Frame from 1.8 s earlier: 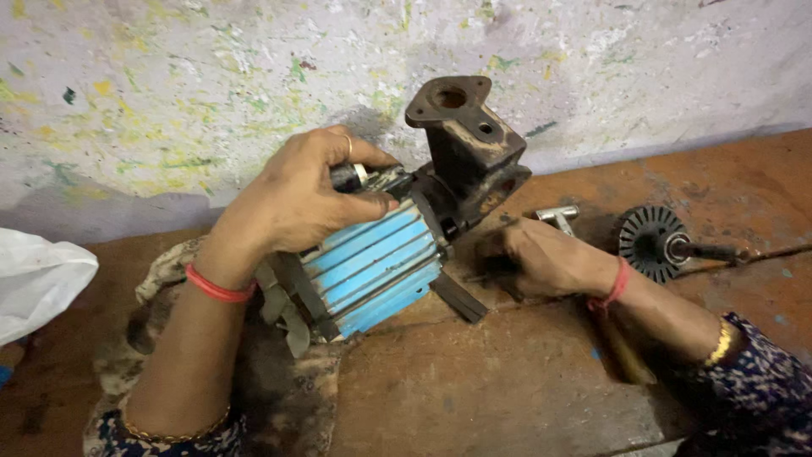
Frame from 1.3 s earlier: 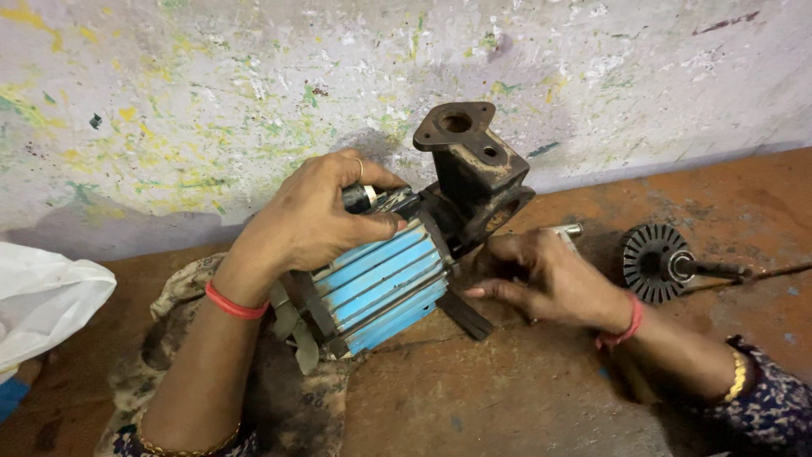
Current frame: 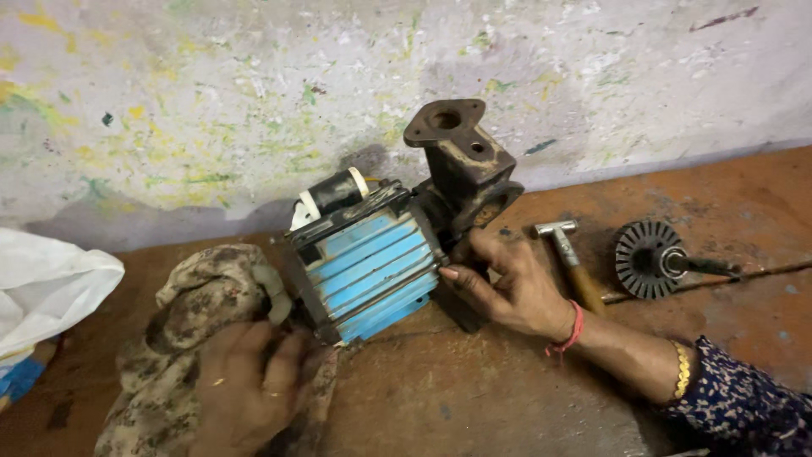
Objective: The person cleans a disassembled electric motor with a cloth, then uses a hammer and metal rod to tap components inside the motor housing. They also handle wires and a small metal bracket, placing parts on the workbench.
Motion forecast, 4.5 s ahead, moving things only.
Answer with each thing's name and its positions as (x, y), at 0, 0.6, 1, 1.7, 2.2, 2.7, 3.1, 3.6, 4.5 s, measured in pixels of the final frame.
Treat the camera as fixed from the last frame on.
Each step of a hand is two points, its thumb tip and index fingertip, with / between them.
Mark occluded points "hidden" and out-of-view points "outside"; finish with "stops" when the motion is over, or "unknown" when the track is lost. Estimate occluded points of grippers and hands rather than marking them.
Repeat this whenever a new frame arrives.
stained floral cloth: (190, 349) (190, 349) (190, 349) (190, 349) (190, 349) (263, 349) (364, 318) (380, 301) (310, 323)
left hand: (315, 351)/(306, 325) (312, 328)/(310, 323) (317, 330)/(312, 327) (288, 325)/(416, 252) (308, 392)/(291, 390) (219, 156)/(213, 152) (372, 75)/(393, 93) (376, 69)/(396, 104) (320, 129)/(371, 132)
right hand: (450, 274)/(462, 272) (449, 272)/(471, 269) (450, 274)/(473, 272) (590, 194)/(451, 230) (463, 303)/(465, 284) (637, 96)/(453, 96) (438, 213)/(415, 188) (432, 178)/(454, 190) (451, 236)/(354, 152)

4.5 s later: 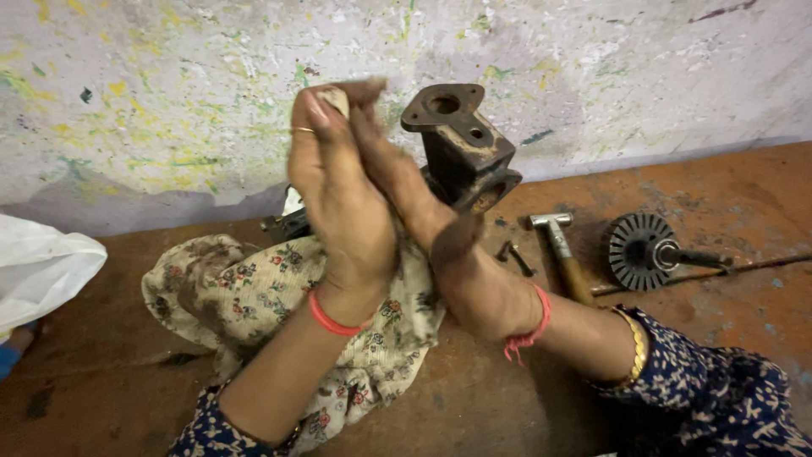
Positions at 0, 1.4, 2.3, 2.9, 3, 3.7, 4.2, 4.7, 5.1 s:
stained floral cloth: (304, 311) (306, 298) (407, 301) (329, 296) (327, 292) (343, 318) (370, 319) (318, 299) (357, 312)
left hand: (315, 112)/(367, 117) (345, 155)/(372, 110) (438, 153)/(448, 167) (405, 151)/(424, 86) (404, 167)/(400, 102) (312, 111)/(312, 81) (373, 121)/(398, 69) (437, 163)/(459, 157) (388, 102)/(420, 110)
right hand: (451, 222)/(350, 137) (420, 144)/(422, 102) (500, 63)/(515, 96) (439, 156)/(448, 75) (426, 172)/(416, 92) (535, 102)/(349, 168) (381, 156)/(392, 67) (442, 100)/(461, 132) (402, 154)/(402, 157)

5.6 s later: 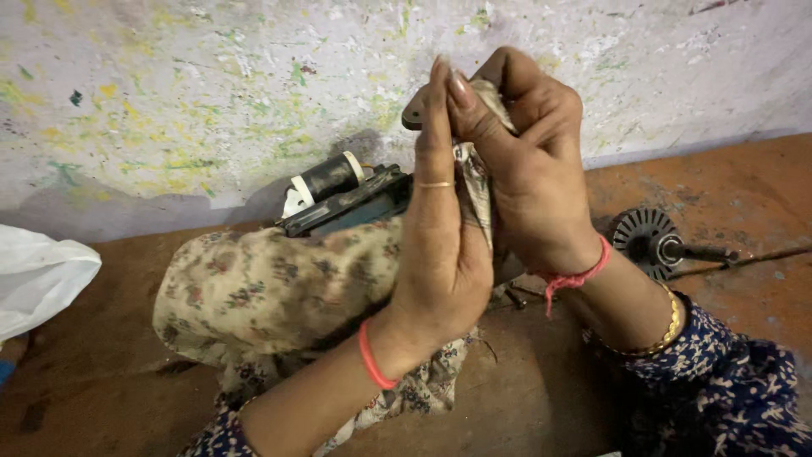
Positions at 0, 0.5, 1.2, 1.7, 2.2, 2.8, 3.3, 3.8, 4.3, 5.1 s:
blue electric motor with rusty pump head: (355, 203) (355, 203) (355, 203) (355, 203) (355, 203) (355, 203) (355, 203) (355, 203) (355, 203) (404, 247)
stained floral cloth: (324, 298) (303, 302) (350, 308) (312, 296) (365, 313) (377, 303) (364, 289) (482, 252) (471, 318) (430, 333)
left hand: (462, 182)/(421, 108) (449, 143)/(447, 71) (349, 66)/(342, 103) (456, 146)/(454, 106) (392, 101)/(372, 166) (415, 100)/(398, 186) (379, 25)/(351, 35) (490, 373)/(464, 194) (456, 419)/(491, 373) (403, 195)/(379, 179)
right hand: (456, 95)/(463, 127) (441, 117)/(443, 98) (412, 172)/(426, 179) (470, 90)/(479, 147) (427, 126)/(433, 122) (424, 138)/(448, 169) (442, 164)/(460, 154) (693, 77)/(623, 1) (569, 196)/(604, 142) (487, 262)/(482, 210)

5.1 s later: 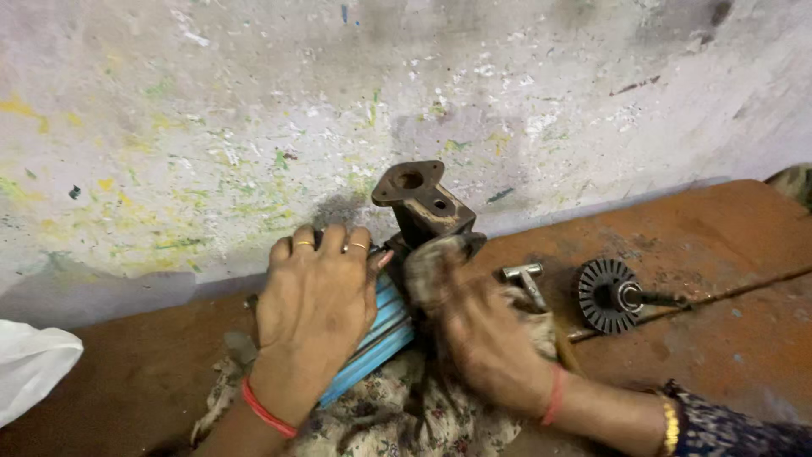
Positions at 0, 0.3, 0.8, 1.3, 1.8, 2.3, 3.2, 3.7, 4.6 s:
blue electric motor with rusty pump head: (381, 311) (380, 308) (377, 303) (381, 302) (378, 302) (377, 301) (380, 299) (358, 305) (360, 293)
stained floral cloth: (412, 394) (414, 390) (424, 390) (418, 396) (427, 390) (394, 416) (411, 395) (368, 409) (321, 433)
left hand: (377, 264)/(355, 250) (371, 274)/(354, 252) (376, 263)/(354, 254) (367, 269)/(354, 251) (372, 265)/(353, 255) (369, 269)/(351, 251) (373, 259)/(352, 252) (494, 391)/(481, 316) (338, 248)/(343, 243)
right hand: (462, 319)/(452, 271) (461, 331)/(436, 280) (472, 287)/(459, 255) (489, 264)/(489, 222) (505, 264)/(495, 237) (480, 330)/(471, 278) (463, 310)/(437, 265) (562, 321)/(544, 272) (324, 382)/(314, 335)

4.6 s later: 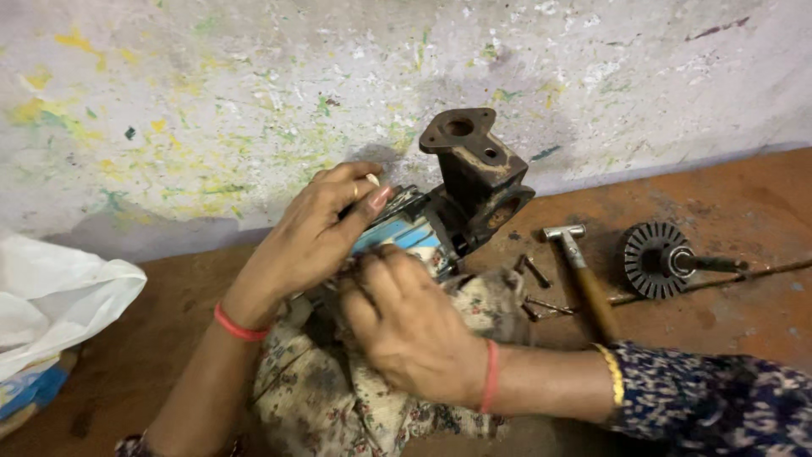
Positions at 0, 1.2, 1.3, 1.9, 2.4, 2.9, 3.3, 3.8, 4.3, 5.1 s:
blue electric motor with rusty pump head: (406, 241) (390, 243) (391, 238) (403, 249) (400, 249) stops
stained floral cloth: (368, 368) (382, 363) (380, 365) (378, 370) (382, 365) (390, 367) (402, 364) (409, 366) (410, 371) (402, 363)
left hand: (388, 194)/(390, 192) (369, 200)/(385, 201) (368, 197)/(384, 197) (369, 202)/(380, 203) (369, 198)/(377, 201) (368, 201)/(375, 201) (369, 203)/(375, 202) (367, 204)/(374, 197) (368, 206)/(373, 197) (367, 205)/(367, 210)
right hand: (370, 323)/(363, 278) (399, 309)/(369, 267) (391, 313)/(374, 266) (401, 355)/(393, 322) (393, 330)/(391, 294) (420, 370)/(399, 330) (455, 324)/(436, 280) (448, 322)/(433, 281) (482, 336)/(458, 308) (457, 333)/(443, 308)

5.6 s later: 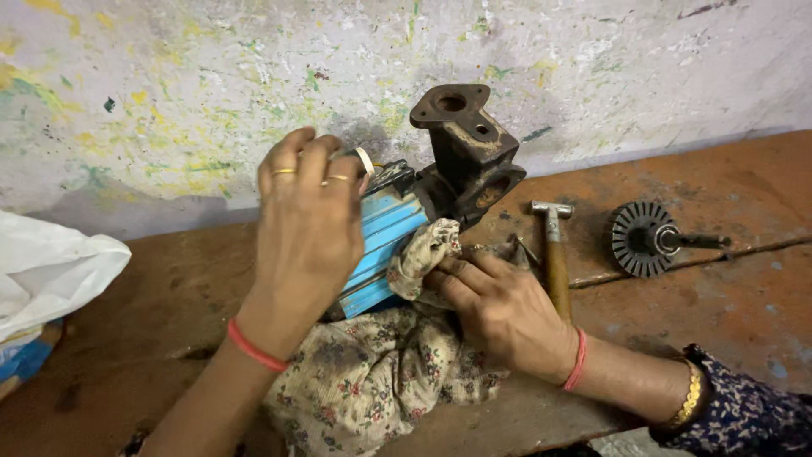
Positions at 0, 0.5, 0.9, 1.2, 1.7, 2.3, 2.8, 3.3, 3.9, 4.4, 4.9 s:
blue electric motor with rusty pump head: (393, 231) (404, 233) (411, 222) (404, 224) (400, 216) (374, 213) (392, 208) (389, 240) (373, 254) (374, 228) (371, 235)
stained floral cloth: (400, 349) (450, 317) (466, 337) (411, 339) (466, 368) (432, 377) (447, 369) (447, 369) (447, 369) (407, 362) (455, 370)
left hand: (367, 183)/(355, 163) (419, 191)/(376, 177) (414, 188)/(373, 172) (413, 190)/(369, 174) (411, 210)/(361, 177) (504, 239)/(487, 121) (443, 281)/(491, 177) (314, 349)/(398, 303) (380, 337)/(291, 254) (334, 261)/(269, 176) (379, 365)/(311, 295)
right hand: (455, 304)/(439, 273) (569, 240)/(562, 198) (603, 294)/(589, 305) (534, 353)/(510, 358) (591, 293)/(602, 251) (496, 412)/(470, 340) (466, 328)/(448, 305) (493, 316)/(501, 290) (509, 291)/(498, 238) (472, 375)/(448, 319) (533, 370)/(492, 338)

